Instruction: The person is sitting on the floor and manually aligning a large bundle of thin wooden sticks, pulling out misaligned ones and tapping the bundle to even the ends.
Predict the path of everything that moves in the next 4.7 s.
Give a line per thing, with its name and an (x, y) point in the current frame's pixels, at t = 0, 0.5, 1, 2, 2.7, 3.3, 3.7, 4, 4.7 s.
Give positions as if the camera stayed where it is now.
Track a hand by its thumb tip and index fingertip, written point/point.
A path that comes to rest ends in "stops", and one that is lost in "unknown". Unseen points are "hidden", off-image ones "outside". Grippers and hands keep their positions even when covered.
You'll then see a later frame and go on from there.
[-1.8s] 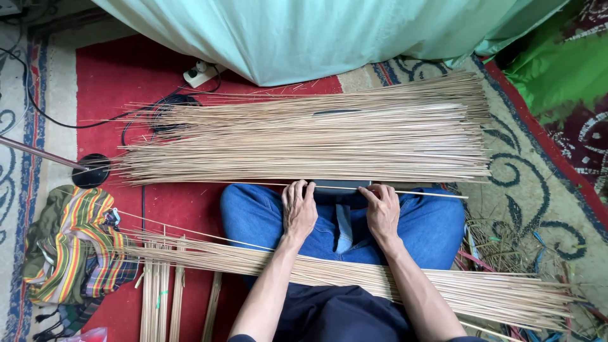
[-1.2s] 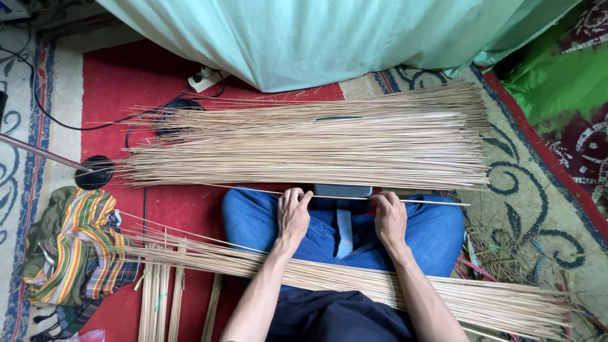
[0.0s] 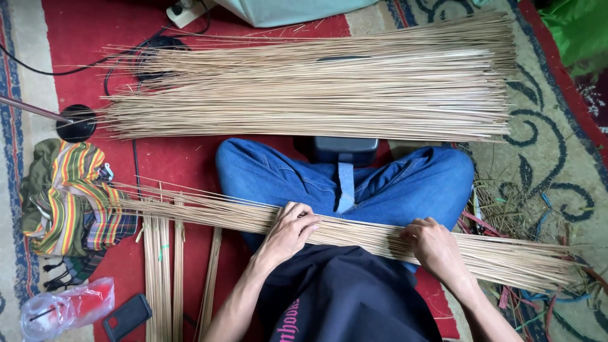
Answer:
slim bundle of wooden sticks: (347, 234) (341, 234) (332, 235) (338, 234) (338, 234) (338, 234) (338, 234) (338, 234) (338, 227)
thin wooden stick: hidden hidden hidden hidden (319, 143) (323, 163) (323, 200) (325, 213) hidden
left hand: (317, 227)/(320, 220) (320, 246)/(326, 218) (316, 245)/(318, 222) (340, 163)/(333, 134) (329, 158)/(331, 139) (301, 165)/(312, 160) (297, 203)/(314, 197) (298, 215)/(309, 213) (313, 219)/(310, 212)
right hand: (409, 238)/(403, 236) (374, 253)/(360, 224) (362, 239)/(345, 220) (353, 159)/(360, 135) (362, 150)/(362, 141) (397, 169)/(393, 169) (409, 203)/(400, 203) (406, 218)/(400, 218) (381, 229)/(379, 212)

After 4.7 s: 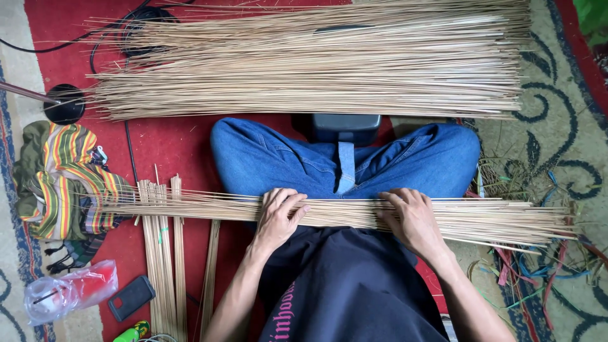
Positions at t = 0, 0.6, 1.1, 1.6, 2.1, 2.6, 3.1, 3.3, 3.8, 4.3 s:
thin wooden stick: hidden hidden hidden hidden (328, 129) (324, 149) (335, 197) (338, 208) (340, 204) hidden
left hand: (310, 207)/(307, 199) (313, 205)/(304, 192) (334, 142)/(326, 120) (329, 143)/(324, 116) (314, 135)/(319, 125) (297, 150)/(302, 145) (285, 197)/(297, 195) (282, 209)/(296, 208) (280, 211)/(294, 210) (297, 199)/(302, 192)
right hand: (382, 216)/(379, 198) (377, 209)/(377, 201) (361, 141)/(365, 123) (357, 132)/(360, 117) (370, 134)/(371, 132) (393, 157)/(393, 157) (399, 202)/(395, 200) (400, 211)/(394, 211) (398, 217)/(394, 217) (390, 202)/(391, 194)

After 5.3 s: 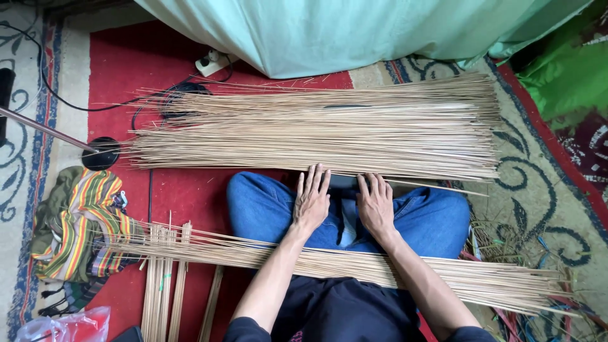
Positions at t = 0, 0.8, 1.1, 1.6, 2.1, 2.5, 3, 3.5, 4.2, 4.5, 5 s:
thin wooden stick: (328, 173) (323, 189) (316, 211) hidden hidden hidden hidden hidden hidden hidden hidden
thin wooden stick: hidden hidden hidden hidden hidden hidden hidden (331, 178) (325, 199) (327, 235) (329, 248)
left hand: (328, 196)/(329, 171) (319, 188)/(314, 185) (313, 211)/(311, 201) (311, 249)/(313, 249) (314, 239)/(314, 238) (331, 198)/(326, 175) (327, 194)/(329, 169) (321, 190)/(326, 174) (300, 199)/(308, 195) (296, 233)/(305, 231) (296, 247)/(304, 247)
right hand: (358, 195)/(359, 174) (380, 196)/(374, 194) (383, 221)/(378, 220) (401, 263)/(397, 263) (391, 250)/(390, 244) (358, 200)/(362, 179) (362, 192)/(362, 171) (365, 190)/(362, 178) (389, 207)/(388, 207) (402, 244)/(398, 244) (399, 260)/(394, 260)

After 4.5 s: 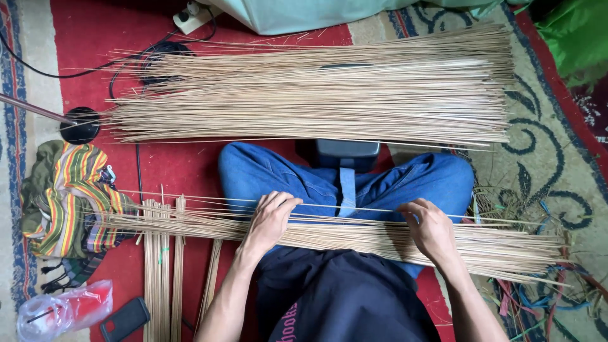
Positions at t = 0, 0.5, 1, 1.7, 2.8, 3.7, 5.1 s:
thin wooden stick: (325, 206) (327, 219) hidden hidden hidden hidden hidden
thin wooden stick: hidden hidden hidden hidden (338, 152) (336, 219) hidden
left hand: (292, 205)/(301, 203) (293, 219)/(301, 219) (301, 213)/(306, 210) (327, 161)/(325, 134) (306, 148)/(307, 144) (281, 217)/(289, 215) (330, 163)/(329, 137)
right hand: (403, 214)/(399, 214) (399, 230)/(393, 229) (390, 219)/(388, 218) (357, 152)/(361, 139) (375, 155)/(378, 154) (394, 227)/(390, 227) (351, 155)/(356, 137)

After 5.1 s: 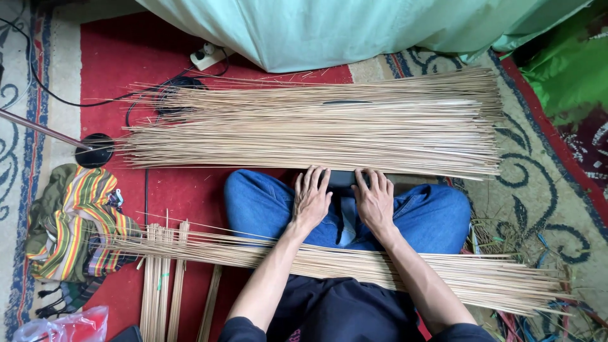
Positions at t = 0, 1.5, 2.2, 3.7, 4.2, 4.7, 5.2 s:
thin wooden stick: hidden (307, 173) (306, 202) hidden hidden hidden hidden
thin wooden stick: hidden hidden hidden hidden hidden (326, 183) (328, 200)
left hand: (331, 193)/(330, 169) (325, 187)/(328, 171) (290, 202)/(294, 200) (333, 194)/(328, 172) (326, 193)/(328, 172) (305, 187)/(312, 180) (303, 197)/(310, 194)
right hand: (351, 186)/(356, 169) (359, 181)/(358, 177) (399, 212)/(402, 211) (347, 194)/(357, 173) (354, 192)/(358, 174) (366, 187)/(363, 186) (385, 209)/(382, 208)

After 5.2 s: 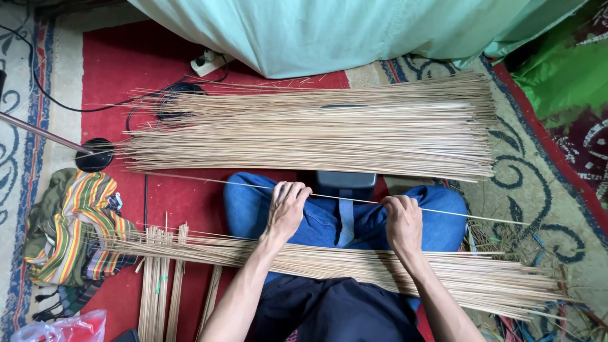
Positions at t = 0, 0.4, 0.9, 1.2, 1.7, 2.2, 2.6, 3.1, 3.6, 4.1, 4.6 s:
thin wooden stick: (328, 197) (330, 240) hidden hidden hidden hidden hidden hidden hidden hidden hidden
left hand: (303, 194)/(310, 191) (302, 237)/(308, 236) (299, 249)/(302, 248) (305, 242)/(303, 243) (331, 195)/(326, 172) (325, 195)/(324, 169) (321, 190)/(322, 169) (264, 177)/(250, 168) (248, 172)/(244, 170) (298, 183)/(296, 186) (305, 185)/(302, 188)
right hand: (384, 205)/(382, 204) (389, 247)/(387, 246) (383, 260)/(380, 257) (377, 251)/(378, 248) (349, 193)/(355, 174) (346, 189)/(354, 170) (357, 185)/(355, 180) (361, 183)/(363, 184) stops

